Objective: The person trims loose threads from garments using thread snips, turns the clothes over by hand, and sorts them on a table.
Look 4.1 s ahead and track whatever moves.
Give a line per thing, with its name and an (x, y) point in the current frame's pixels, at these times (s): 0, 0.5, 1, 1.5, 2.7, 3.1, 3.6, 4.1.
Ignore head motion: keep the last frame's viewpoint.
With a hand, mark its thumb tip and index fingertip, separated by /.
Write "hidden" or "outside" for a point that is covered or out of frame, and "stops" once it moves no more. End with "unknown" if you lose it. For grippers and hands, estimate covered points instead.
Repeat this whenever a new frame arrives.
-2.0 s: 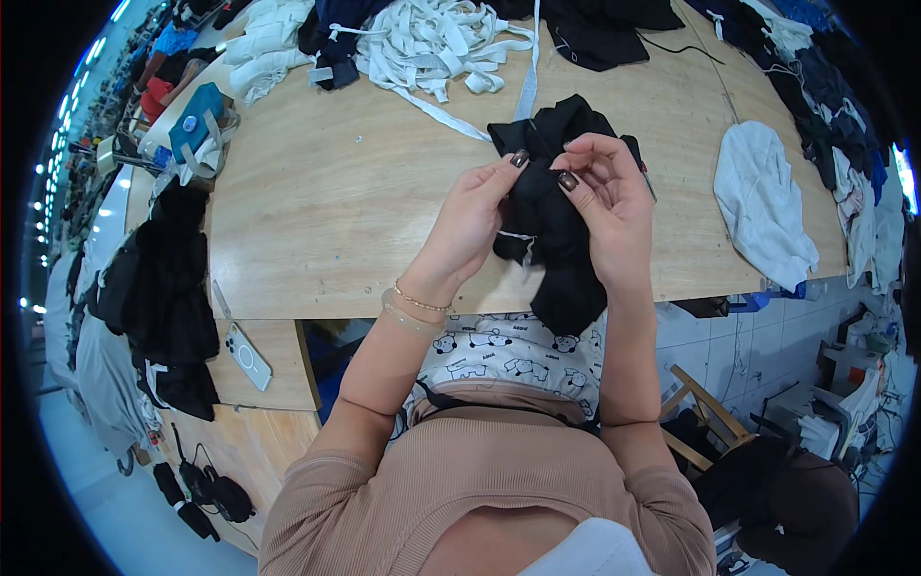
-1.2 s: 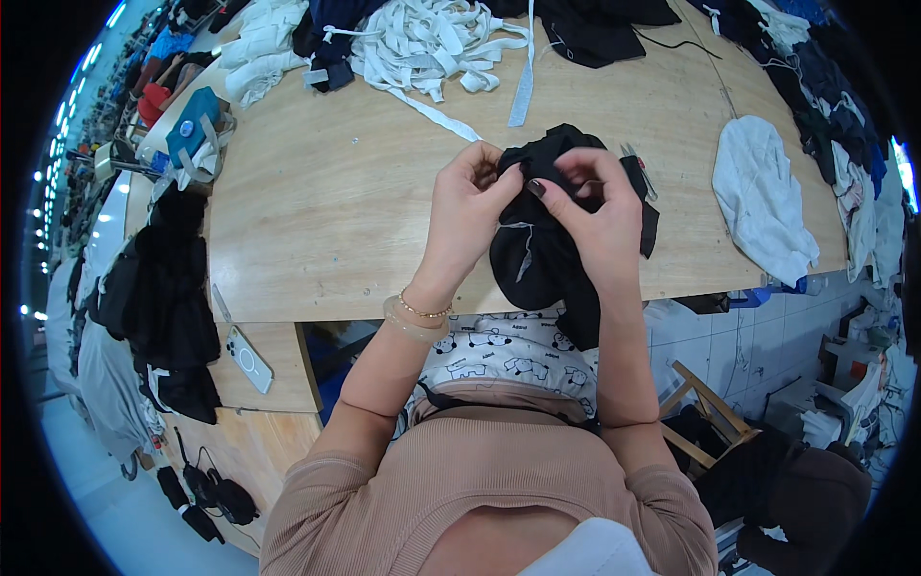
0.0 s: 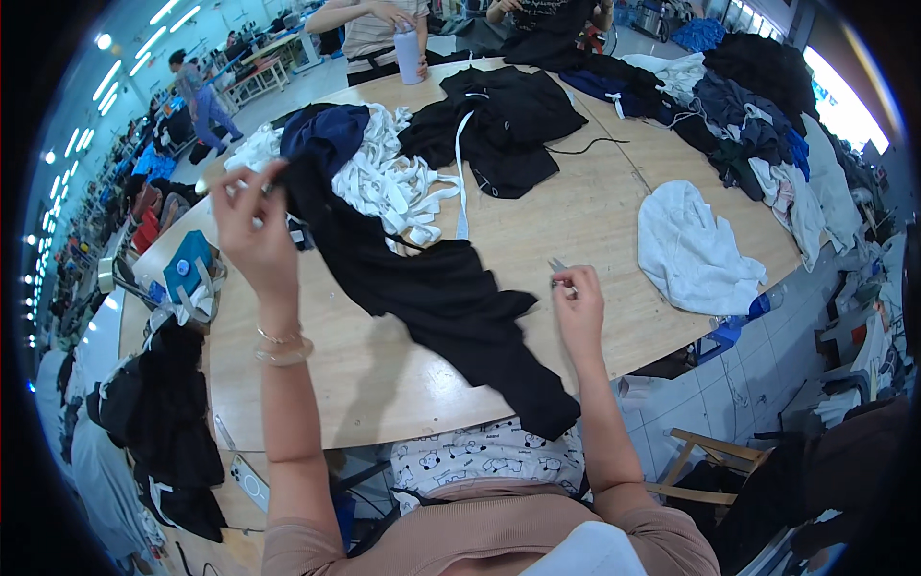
black garment with grey tie: (424, 295) (410, 146) (597, 69) (610, 109) (600, 76) (600, 76) hidden hidden
black shorts with white label: (507, 108) (507, 108) (507, 108) (507, 108) (507, 108) (514, 102) (507, 56) (453, 188)
left hand: (275, 185)/(280, 160) outside outside (579, 83)/(584, 80) (496, 75)/(493, 77) (514, 124)/(517, 115) outside outside
right hand: (557, 290)/(558, 281) (567, 286)/(571, 280) (566, 291)/(569, 286) (564, 293)/(568, 286) (562, 291)/(566, 287) (563, 289)/(566, 286) (566, 286)/(569, 283) (575, 268)/(575, 263)

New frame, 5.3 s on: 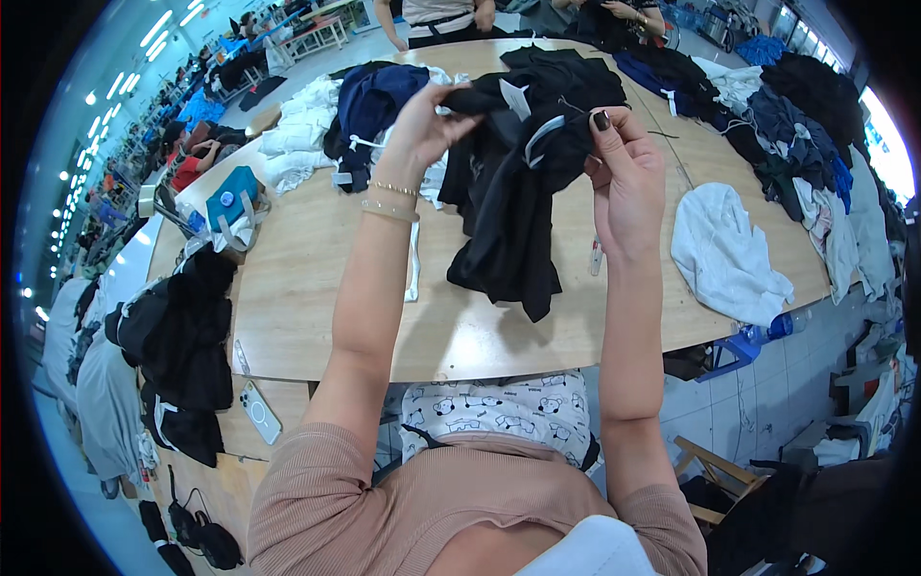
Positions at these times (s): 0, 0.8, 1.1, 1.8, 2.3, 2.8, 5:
black shorts with white label: (511, 194) (486, 259) (476, 264) (478, 255) (482, 253) (476, 249) (489, 53)
short grey fabric strip: (541, 138) (492, 232) (490, 236) (497, 233) hidden hidden hidden
left hand: (448, 87)/(467, 86) (473, 198)/(487, 213) (469, 200)/(485, 215) (461, 197)/(472, 203) (499, 201)/(493, 199) (461, 194)/(475, 187) outside
right hand: (597, 115)/(587, 120) (545, 169)/(529, 170) (513, 206)/(519, 201) (532, 197)/(519, 194) (524, 189)/(516, 187) (520, 192)/(515, 196) outside

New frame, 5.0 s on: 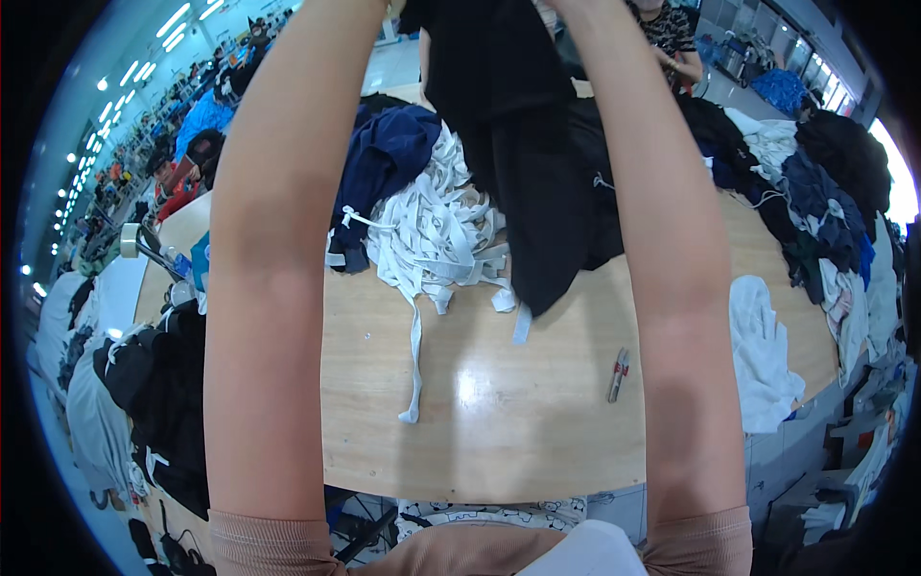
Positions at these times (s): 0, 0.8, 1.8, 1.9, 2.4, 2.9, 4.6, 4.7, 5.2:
black shorts with white label: (518, 130) (508, 191) (506, 190) (507, 187) (512, 178) (514, 183) (512, 172) (514, 174) (515, 183)
short grey fabric strip: hidden (487, 141) hidden hidden hidden hidden (494, 125) (499, 126) (477, 134)
left hand: outside (465, 136)/(463, 130) (484, 122)/(488, 120) (493, 127)/(495, 126) (493, 131)/(497, 125) (512, 149)/(512, 137) (462, 110)/(464, 109) (467, 108)/(469, 108) (472, 111)/(475, 112)
right hand: outside (525, 142)/(516, 144) (508, 123)/(505, 124) (512, 126)/(509, 129) (517, 120)/(516, 121) (522, 121)/(518, 118) (554, 96)/(557, 90) (525, 109)/(522, 105) (494, 136)/(498, 133)

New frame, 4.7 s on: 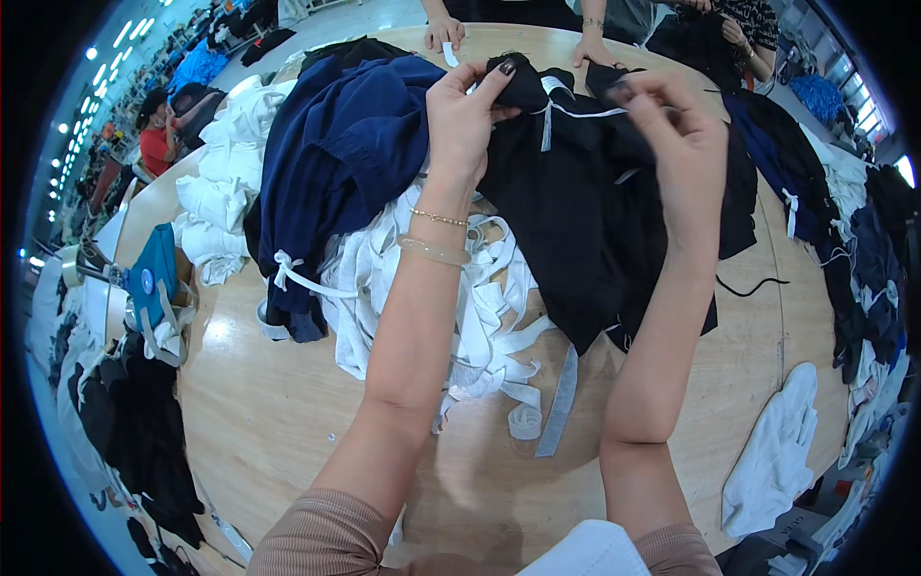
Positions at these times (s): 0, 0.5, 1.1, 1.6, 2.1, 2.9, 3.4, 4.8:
black shorts with white label: (576, 202) (574, 217) (565, 207) (577, 209) (600, 232) (606, 216) (583, 218) (596, 221)
short grey fabric strip: (561, 109) (524, 124) (639, 191) hidden hidden hidden hidden hidden
left hand: (506, 68)/(510, 67) (514, 75)/(520, 77) (461, 73)/(467, 67) (513, 72)/(530, 65) (613, 139)/(611, 107) (556, 67)/(565, 86) (564, 100)/(584, 110) (552, 100)/(572, 110)
right hand: (629, 99)/(624, 87) (557, 136)/(565, 130) (674, 159)/(660, 162) (768, 145)/(756, 130) (653, 119)/(641, 111) (697, 129)/(683, 113) (640, 120)/(623, 117) (660, 121)/(639, 121)

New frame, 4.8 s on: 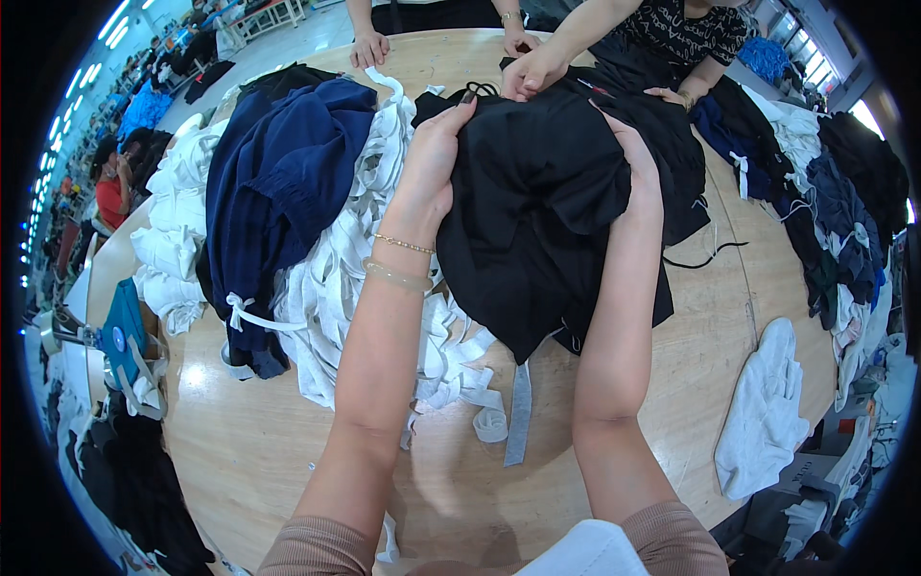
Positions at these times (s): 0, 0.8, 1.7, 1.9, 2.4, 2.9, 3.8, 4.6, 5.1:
black shorts with white label: (532, 216) (505, 175) (505, 175) hidden hidden hidden hidden hidden hidden
black shorts with knotted grey strip: (679, 209) (679, 209) (679, 209) (633, 212) (639, 189) (599, 143) (587, 130) (510, 133) (475, 145)
left hand: (470, 102)/(493, 109) (395, 84)/(390, 77) (613, 217)/(605, 192) (599, 240)/(598, 209) (598, 175)/(604, 139) (538, 92)/(545, 70) (490, 93)/(468, 77) (450, 72)/(437, 15) (426, 68)/(432, 21)
right hand: (585, 105)/(563, 109) (712, 123)/(706, 114) (798, 172)/(797, 157) (832, 200)/(827, 180) (728, 151)/(720, 128) (646, 162)/(644, 95) (633, 127)/(627, 68) (532, 208)/(532, 196) (497, 230)/(477, 220)

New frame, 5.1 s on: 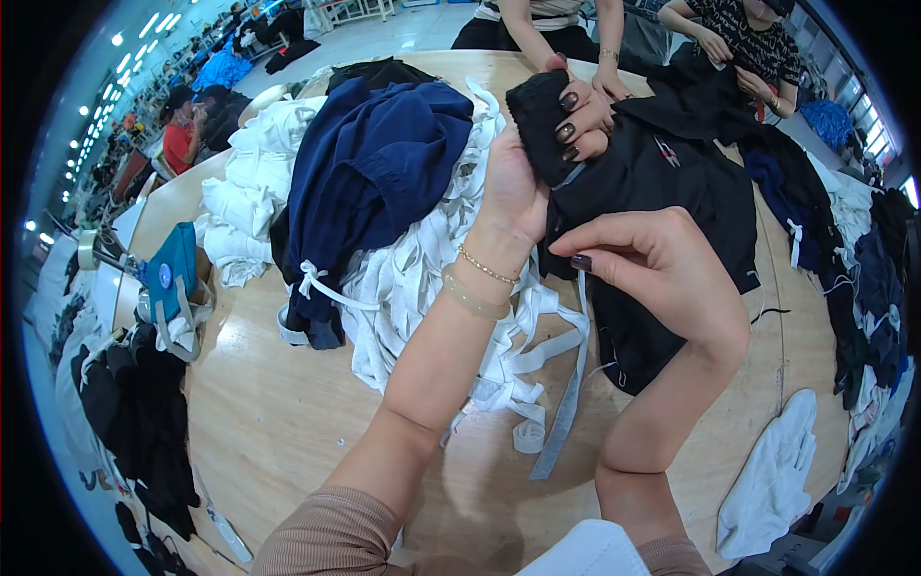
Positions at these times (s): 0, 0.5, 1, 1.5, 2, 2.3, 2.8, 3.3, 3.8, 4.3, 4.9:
black shorts with knotted grey strip: (590, 180) (589, 187) (614, 195) (647, 190) (644, 190) (642, 198) (644, 192) (650, 187) (643, 182) (640, 191) (634, 206)
left hand: (553, 100)/(563, 59) (528, 89)/(537, 53) (563, 111)/(567, 72) (623, 121)/(619, 116) (621, 135)/(621, 123) (629, 143)/(620, 132) (619, 136)/(618, 135) (591, 117)/(610, 113) (578, 107)/(601, 107) (630, 123)/(610, 92) (620, 135)/(619, 108)
right hand: (589, 256)/(572, 244) (607, 183)/(601, 148) (617, 162)/(624, 149) (683, 146)/(695, 150) (672, 156)/(687, 157) (669, 151)/(686, 151) (666, 144)/(684, 152) (676, 159)/(680, 105) (645, 176)/(655, 115) (632, 146)/(647, 104) (642, 158)/(633, 127)

